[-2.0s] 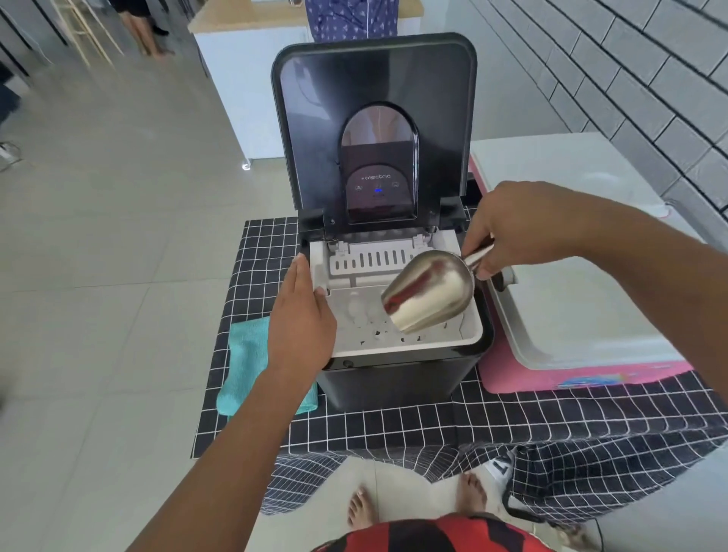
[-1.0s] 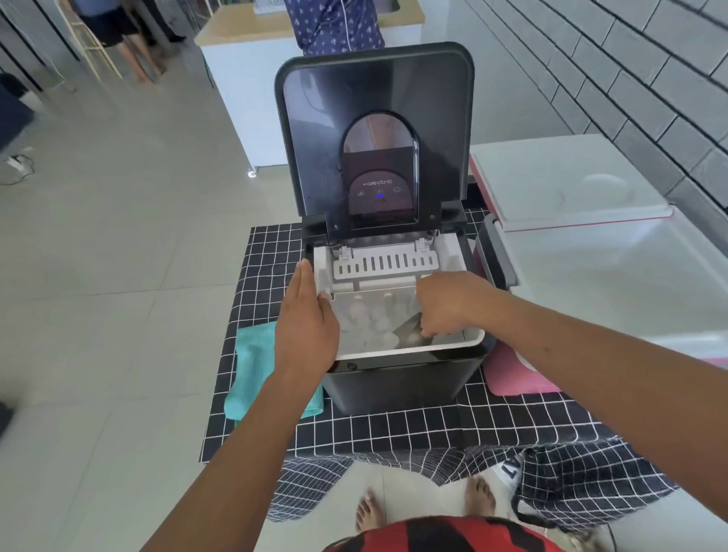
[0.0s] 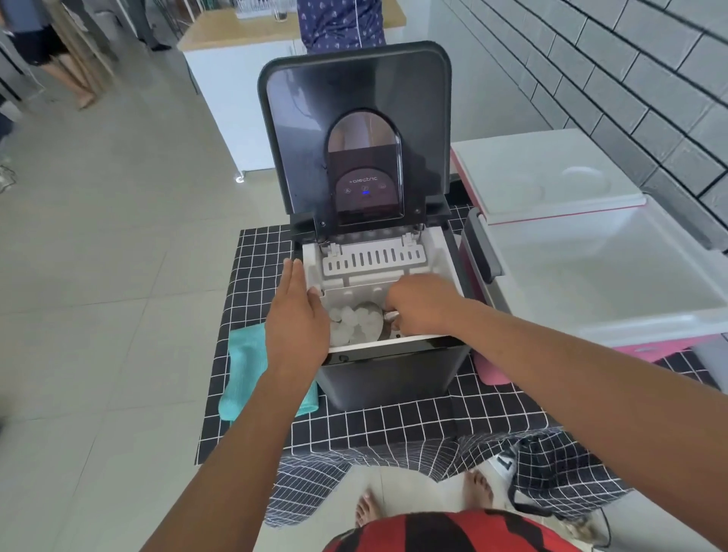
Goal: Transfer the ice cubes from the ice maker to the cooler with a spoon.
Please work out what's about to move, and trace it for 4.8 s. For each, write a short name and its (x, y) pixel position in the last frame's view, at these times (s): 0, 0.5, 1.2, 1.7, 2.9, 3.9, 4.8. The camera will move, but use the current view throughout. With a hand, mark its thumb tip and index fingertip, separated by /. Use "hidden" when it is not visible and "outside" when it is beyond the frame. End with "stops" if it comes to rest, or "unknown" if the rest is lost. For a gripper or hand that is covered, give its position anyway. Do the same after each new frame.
metal ice scoop: (366, 322) (379, 314) (407, 282) (571, 261) (539, 225) (406, 316) (379, 328)
scoopful of ice cubes: (356, 324) (366, 314) (397, 279) (567, 256) hidden hidden hidden
left hand: (309, 286)/(293, 258) (308, 286)/(294, 260) (311, 291)/(297, 262) (482, 250)/(484, 220) (445, 253)/(447, 234) (310, 295)/(292, 255) (311, 296)/(293, 257)
right hand: (396, 319)/(401, 314) (410, 320)/(414, 316) (438, 296)/(443, 283) (606, 282)/(619, 281) (583, 237)/(589, 245) (429, 289)/(430, 293) (407, 319)/(419, 317)

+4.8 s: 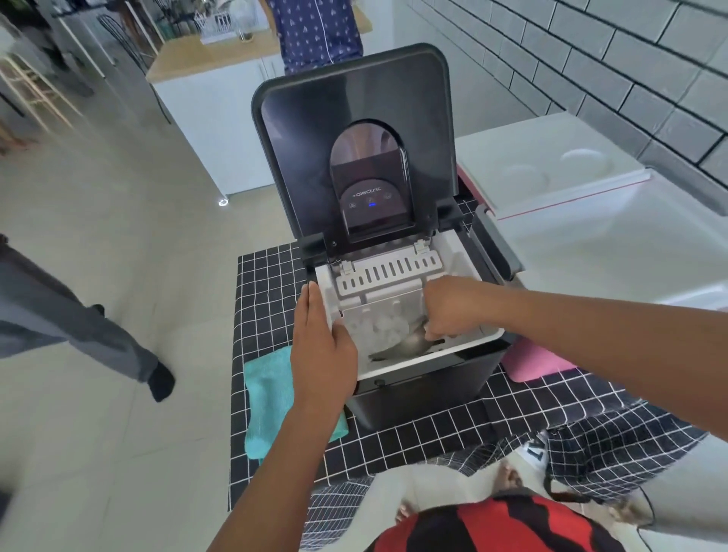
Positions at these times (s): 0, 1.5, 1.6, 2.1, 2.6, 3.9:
metal ice scoop: (407, 344) (425, 296) (431, 287) (562, 245) (625, 245) (472, 270)
scoopful of ice cubes: (381, 330) (413, 297) (419, 290) (555, 244) (626, 243) hidden
left hand: (332, 320)/(308, 282) (327, 313)/(312, 280) (334, 309)/(319, 272) (487, 219)/(472, 191) (524, 266)/(493, 232) (347, 311)/(323, 274)
right hand: (434, 329)/(448, 326) (466, 302)/(460, 294) (469, 296)/(465, 286) (602, 258)/(609, 246) (664, 248)/(677, 252) (518, 247)/(523, 253)

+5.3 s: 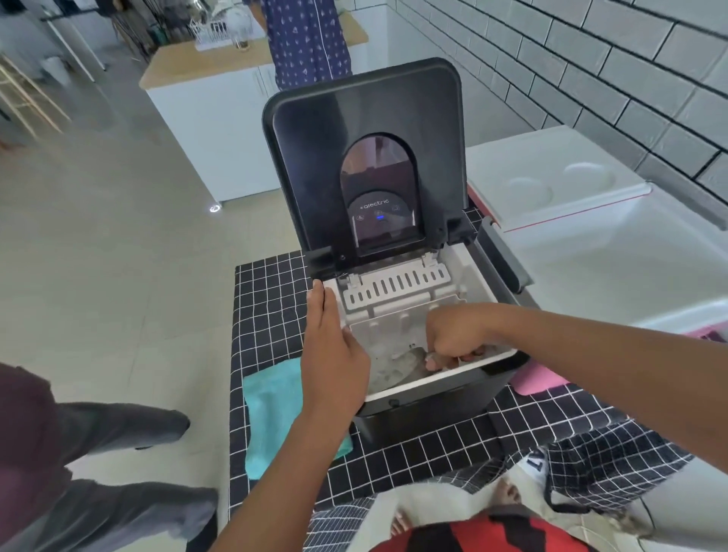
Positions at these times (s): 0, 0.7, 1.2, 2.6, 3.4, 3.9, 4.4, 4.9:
metal ice scoop: (407, 364) (398, 351) (396, 348) (522, 278) (654, 261) (582, 223) hidden hidden
scoopful of ice cubes: (387, 368) (389, 351) (389, 350) (510, 281) hidden hidden hidden hidden
left hand: (342, 327)/(324, 281) (340, 327)/(322, 281) (342, 326)/(327, 287) (411, 290)/(402, 256) (537, 292)/(523, 279) (473, 252)/(460, 220) (344, 323)/(318, 293) (339, 322)/(314, 291)
right hand: (434, 365)/(451, 365) (432, 353)/(438, 350) (440, 337)/(423, 332) (564, 292)/(565, 279) (695, 262)/(690, 255) (632, 232)/(658, 241) (471, 297)/(475, 305) (438, 312)/(441, 323)

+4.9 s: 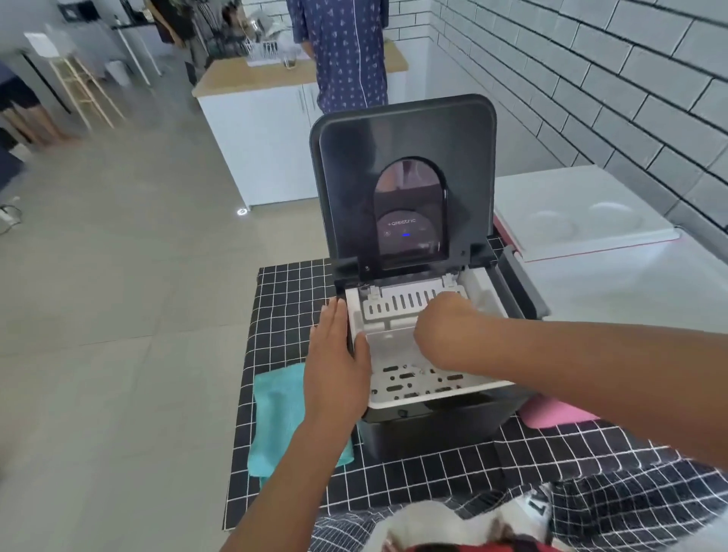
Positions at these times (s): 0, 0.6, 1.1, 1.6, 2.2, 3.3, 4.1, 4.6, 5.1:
metal ice scoop: hidden (410, 353) (433, 355) (457, 358) (426, 381) (413, 375) (407, 365) (409, 367) (420, 350)
scoopful of ice cubes: hidden hidden hidden hidden hidden hidden (388, 366) (399, 370) (411, 354)
right hand: (453, 332)/(456, 342) (422, 360)/(428, 349) (459, 338)/(459, 349) (448, 332)/(456, 331) (450, 370)/(475, 373) (433, 367)/(458, 374) (434, 367)/(439, 362) (455, 364)/(463, 359) (467, 351)/(461, 345)

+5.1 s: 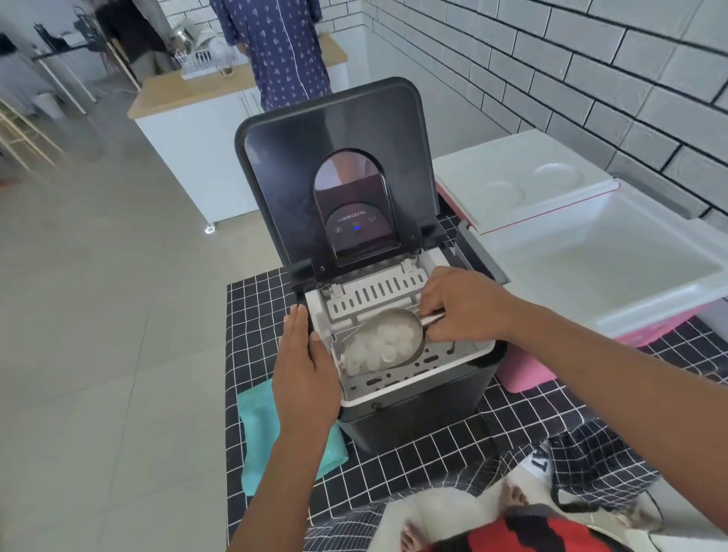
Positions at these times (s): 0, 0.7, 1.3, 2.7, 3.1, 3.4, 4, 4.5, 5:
metal ice scoop: (387, 340) (477, 282) (623, 246) hidden (389, 328) (403, 356) (398, 337) (383, 331) (377, 346)
scoopful of ice cubes: (379, 346) (466, 288) (615, 250) hidden hidden hidden hidden hidden hidden
left hand: (311, 335)/(299, 305) (386, 282)/(376, 257) (512, 281)/(482, 243) (325, 336)/(296, 301) stops
right hand: (431, 332)/(426, 327) (527, 285)/(528, 278) (665, 245)/(672, 243) (435, 314)/(439, 331) (420, 297)/(418, 308) (423, 340)/(440, 336) (421, 320)/(435, 316) (422, 326)/(410, 333) (415, 330)/(409, 337)

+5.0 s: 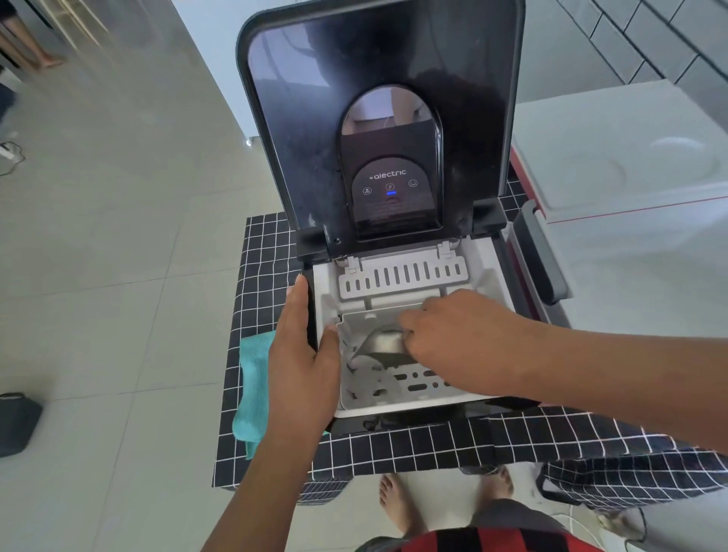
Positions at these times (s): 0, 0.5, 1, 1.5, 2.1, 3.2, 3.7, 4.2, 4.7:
metal ice scoop: (386, 347) (391, 346) (390, 347) (416, 341) (406, 367) (391, 359) (387, 348) (386, 343) (394, 334)
scoopful of ice cubes: hidden hidden hidden hidden (385, 387) (364, 356) (362, 351) (374, 350) (386, 345)
left hand: (332, 323)/(301, 273) (330, 324)/(301, 273) (331, 324)/(302, 274) (329, 322)/(300, 273) (329, 323)/(300, 276) (330, 323)/(300, 273) (329, 324)/(299, 273) (328, 324)/(300, 275) (310, 319)/(302, 279)
right hand: (436, 339)/(426, 344) (440, 312)/(423, 323) (436, 313)/(424, 326) (468, 305)/(457, 311) (450, 344)/(465, 349) (430, 359)/(448, 364) (427, 342)/(419, 335) (444, 338)/(431, 337) (444, 331)/(444, 329)

